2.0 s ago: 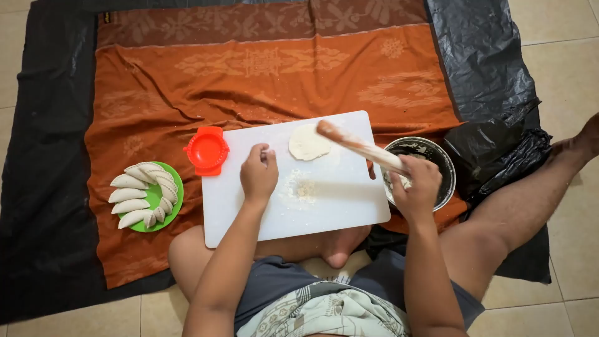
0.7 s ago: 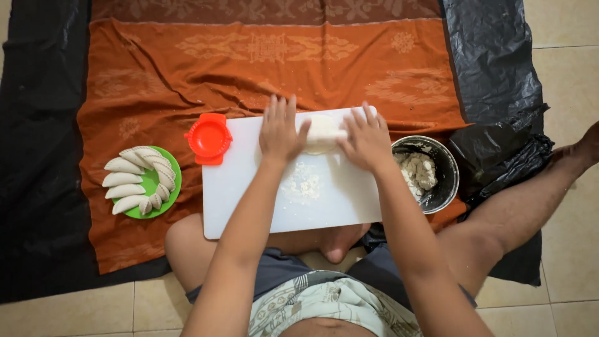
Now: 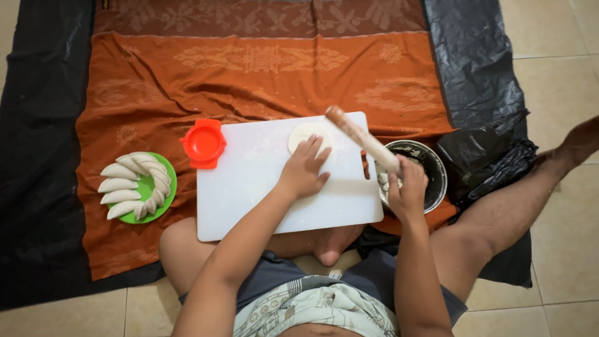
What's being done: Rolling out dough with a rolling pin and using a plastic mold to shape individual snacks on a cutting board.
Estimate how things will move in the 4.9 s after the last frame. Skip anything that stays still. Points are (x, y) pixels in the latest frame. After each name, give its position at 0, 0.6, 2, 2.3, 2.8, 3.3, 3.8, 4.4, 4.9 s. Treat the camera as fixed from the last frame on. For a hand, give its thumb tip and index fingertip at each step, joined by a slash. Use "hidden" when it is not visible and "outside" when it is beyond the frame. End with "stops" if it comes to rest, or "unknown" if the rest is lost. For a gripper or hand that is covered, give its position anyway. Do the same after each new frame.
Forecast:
wooden rolling pin: (366, 142) (353, 159) (322, 184) (322, 164) (319, 182) (317, 185) (319, 178) (319, 155) (319, 167)
flat round piece of dough: (309, 141) (320, 185) (312, 180) stops
left hand: (328, 176)/(328, 148) (323, 187)/(316, 162) (318, 185)/(305, 155) (319, 142)/(299, 114) (313, 178)/(300, 152) (307, 180)/(294, 156) (307, 154)/(287, 128) (304, 117)/(282, 92) (310, 147)/(282, 117)
right hand: (388, 174)/(395, 157) (381, 187)/(384, 170) (327, 189)/(340, 154) (332, 139)/(342, 113) (327, 169)/(347, 140) (330, 176)/(350, 151) (341, 150)/(357, 133) (353, 107)/(366, 88) (347, 135)/(361, 114)

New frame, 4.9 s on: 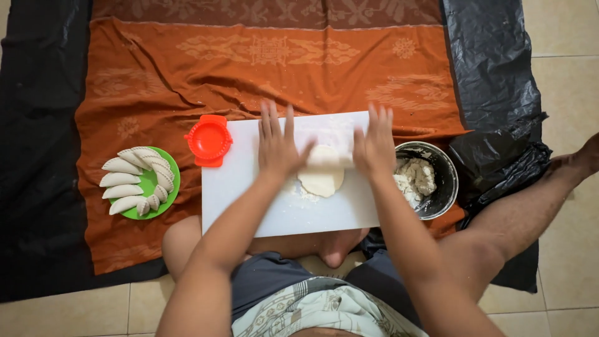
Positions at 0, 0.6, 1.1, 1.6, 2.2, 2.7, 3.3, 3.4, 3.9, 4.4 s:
wooden rolling pin: (326, 160) (325, 189) (332, 162) (323, 177) (319, 183) (316, 153) (334, 154) (348, 147) (356, 154) (370, 150)
flat round piece of dough: (321, 171) (321, 171) (321, 171) (321, 171) (321, 171) (321, 171) (321, 171) (319, 168) (312, 160) (323, 173)
left hand: (317, 139)/(290, 107) (313, 188)/(288, 154) (325, 150)/(313, 122) (312, 181)/(294, 156) (306, 186)/(290, 164) (307, 144)/(292, 116) (333, 202)/(316, 178) (333, 189)/(311, 161) (318, 176)/(317, 158) (328, 192)/(332, 158)
right hand: (356, 127)/(371, 106) (346, 188)/(365, 168) (348, 148)/(366, 133) (334, 160)/(343, 141) (322, 193)/(336, 166) (329, 137)/(345, 121) (358, 175)/(361, 166) (366, 179)/(378, 165) (369, 185)/(392, 168) (376, 185)/(400, 169)

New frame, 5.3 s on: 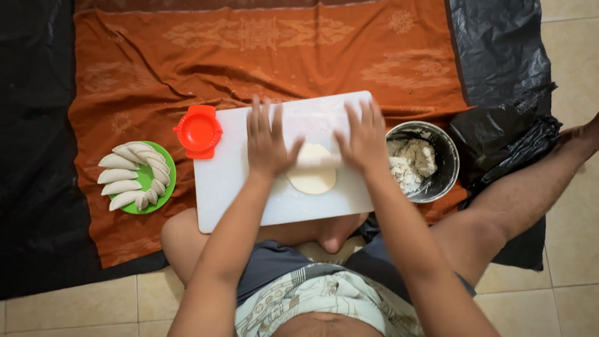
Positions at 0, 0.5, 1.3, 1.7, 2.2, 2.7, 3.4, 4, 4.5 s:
wooden rolling pin: (316, 161) (311, 179) (317, 158) (314, 157) (312, 144) (312, 171) (317, 170) (319, 132) (313, 178)
left hand: (305, 137)/(281, 104) (302, 190)/(290, 150) (309, 150)/(290, 118) (299, 142)/(276, 114) (298, 124)/(276, 110) (290, 166)/(269, 144) (303, 179)/(278, 148) (304, 102)/(285, 80) (306, 204)/(286, 170)
right hand: (336, 131)/(346, 105) (327, 177)/(337, 145) (337, 134)/(351, 109) (342, 124)/(354, 108) (327, 108)/(344, 86) (325, 163)/(337, 140) (336, 160)/(344, 142) (341, 97)/(357, 77) (343, 186)/(347, 169)

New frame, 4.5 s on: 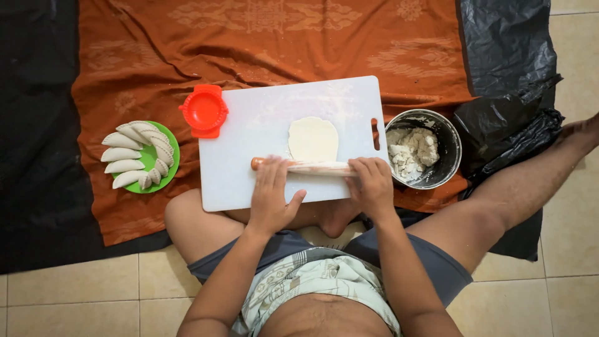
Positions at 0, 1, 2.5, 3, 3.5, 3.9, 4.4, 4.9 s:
wooden rolling pin: (314, 168) (388, 119) (336, 142) (327, 154) stops
flat round piece of dough: (314, 143) (324, 135) (325, 144) stops
left hand: (307, 192)/(288, 159) (314, 125)/(316, 121) (331, 127)/(318, 99) (327, 125)/(309, 104) (321, 137)/(300, 116) (318, 145)/(297, 125) (319, 150)/(303, 121) (317, 147)/(303, 121)
right hand: (344, 177)/(349, 159) (398, 177)/(391, 161) (354, 125)/(368, 107) (324, 178)/(350, 152) (339, 163)/(364, 139) (344, 150)/(368, 125) (345, 157)/(365, 127) (346, 150)/(363, 116)

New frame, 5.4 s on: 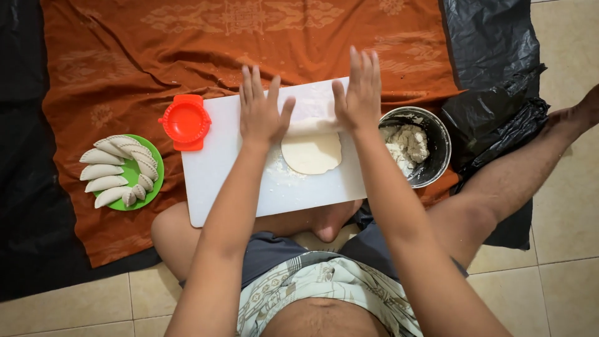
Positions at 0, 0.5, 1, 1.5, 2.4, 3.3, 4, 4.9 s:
wooden rolling pin: (312, 126) (310, 124) (310, 139) (310, 136) (309, 173) (307, 178) (322, 110) (322, 123)
flat round piece of dough: (312, 147) (312, 147) (312, 147) (312, 147) (312, 147) (312, 147) (316, 144) (336, 176)
left hand: (296, 100)/(278, 79) (297, 103)/(273, 81) (300, 139)/(279, 117) (297, 127)/(275, 109) (295, 178)/(273, 154) (296, 202)/(275, 170) (318, 150)/(293, 127) (356, 200)/(346, 180)
right hand: (332, 82)/(351, 49) (330, 85)/(346, 60) (327, 135)/(344, 107) (326, 122)/(343, 97) (323, 189)/(341, 157) (328, 196)/(341, 168) (346, 119)/(356, 96) (374, 157)/(342, 153)

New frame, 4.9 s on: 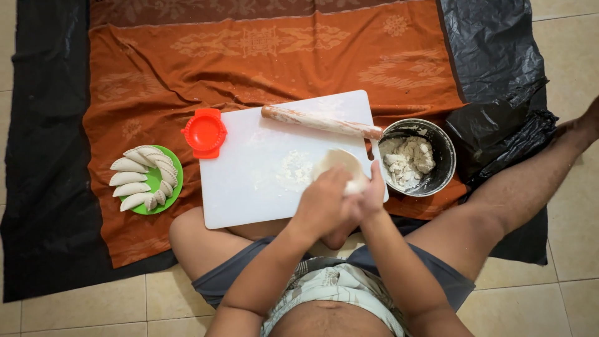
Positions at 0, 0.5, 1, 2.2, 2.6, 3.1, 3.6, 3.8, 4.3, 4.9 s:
flat round piece of dough: (339, 173) (362, 178) (372, 178) (317, 166) (318, 164) (315, 161) (314, 178) (311, 194) (321, 172) (323, 175)
red plastic dumpling mold: (204, 133) (205, 127) (313, 167) (313, 166) (313, 164) (312, 162) (313, 164) (313, 165) (314, 168) (319, 171)
left hand: (358, 196)/(349, 177) (229, 151)/(218, 134) (318, 188)/(312, 177) (302, 172)/(286, 155) (295, 170)/(283, 155) (292, 166)/(282, 156) (289, 169)/(279, 163) (291, 174)/(277, 170) (316, 168)/(306, 149) (317, 167)/(311, 155)
right hand: (380, 161)/(349, 158) (403, 162)/(372, 153) (416, 165)/(383, 153) (342, 165)/(350, 150) (342, 170)/(349, 157) (324, 177)/(328, 162) (303, 214)/(299, 188) (304, 217)/(295, 209) (326, 170)/(338, 141) (321, 164)/(333, 138)

